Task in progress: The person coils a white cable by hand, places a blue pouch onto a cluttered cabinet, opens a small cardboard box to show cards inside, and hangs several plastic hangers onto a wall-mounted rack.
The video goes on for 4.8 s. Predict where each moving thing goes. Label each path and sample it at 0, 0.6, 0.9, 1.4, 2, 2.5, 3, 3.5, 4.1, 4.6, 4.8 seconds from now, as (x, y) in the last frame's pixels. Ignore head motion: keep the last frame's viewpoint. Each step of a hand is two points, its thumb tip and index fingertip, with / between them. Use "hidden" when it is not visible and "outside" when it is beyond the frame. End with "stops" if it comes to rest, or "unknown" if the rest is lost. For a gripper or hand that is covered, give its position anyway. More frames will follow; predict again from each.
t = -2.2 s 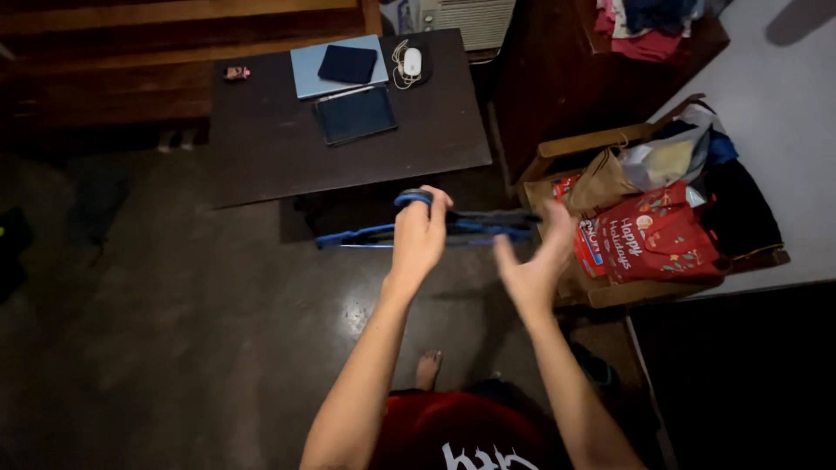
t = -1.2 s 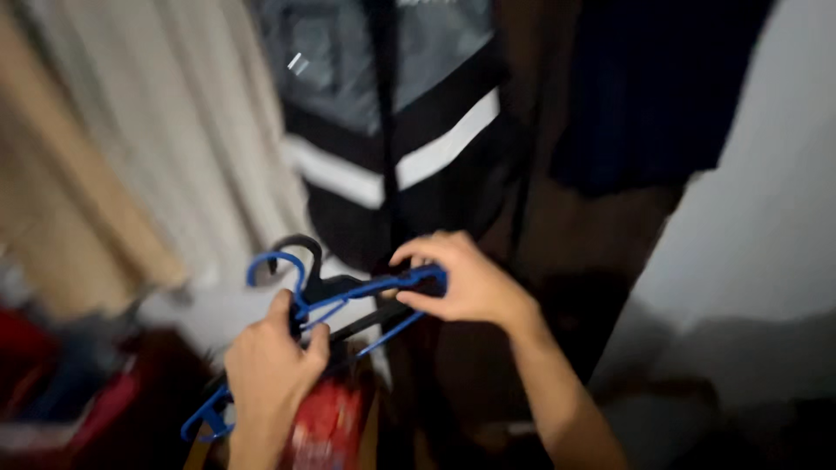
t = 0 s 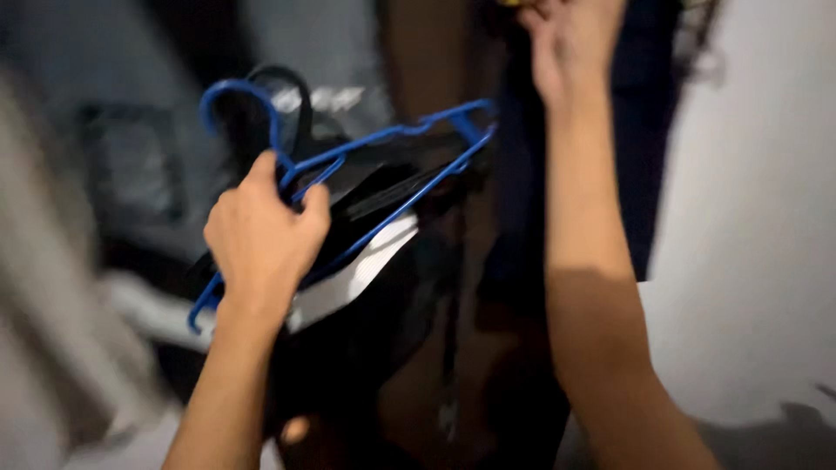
bunch of blue and black plastic hangers: (333, 215) (195, 372) outside outside outside hidden hidden hidden hidden hidden hidden
black plastic hanger: hidden (265, 322) outside hidden hidden hidden hidden hidden hidden hidden hidden
left hand: (312, 187)/(283, 173) (188, 377)/(186, 362) outside outside outside unknown

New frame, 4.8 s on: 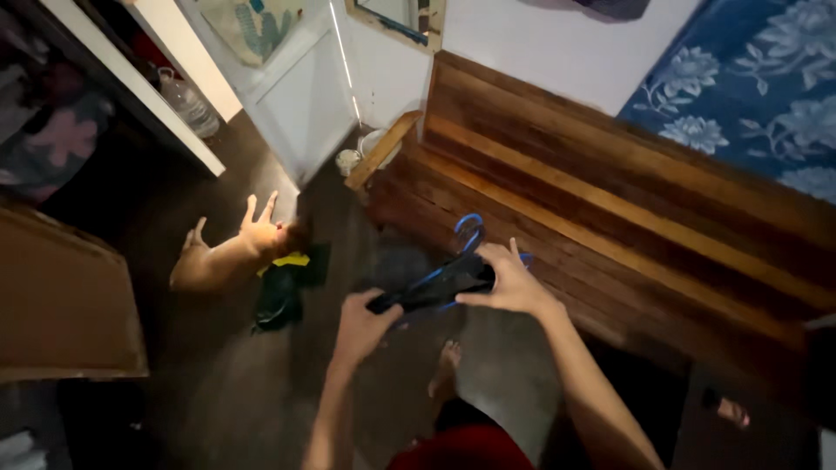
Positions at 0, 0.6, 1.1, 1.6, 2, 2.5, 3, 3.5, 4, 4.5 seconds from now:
bunch of blue and black plastic hangers: (451, 283) (488, 143) outside outside outside outside outside outside hidden hidden
left hand: (399, 307)/(399, 308) (433, 147)/(427, 133) outside outside outside outside outside (538, 1)/(541, 6) (540, 176)/(543, 185) (563, 366)/(566, 378)
right hand: (461, 296)/(463, 253) (502, 143)/(507, 128) outside outside outside outside outside (562, 42)/(552, 44) (569, 193)/(562, 198) (537, 446)/(536, 435)

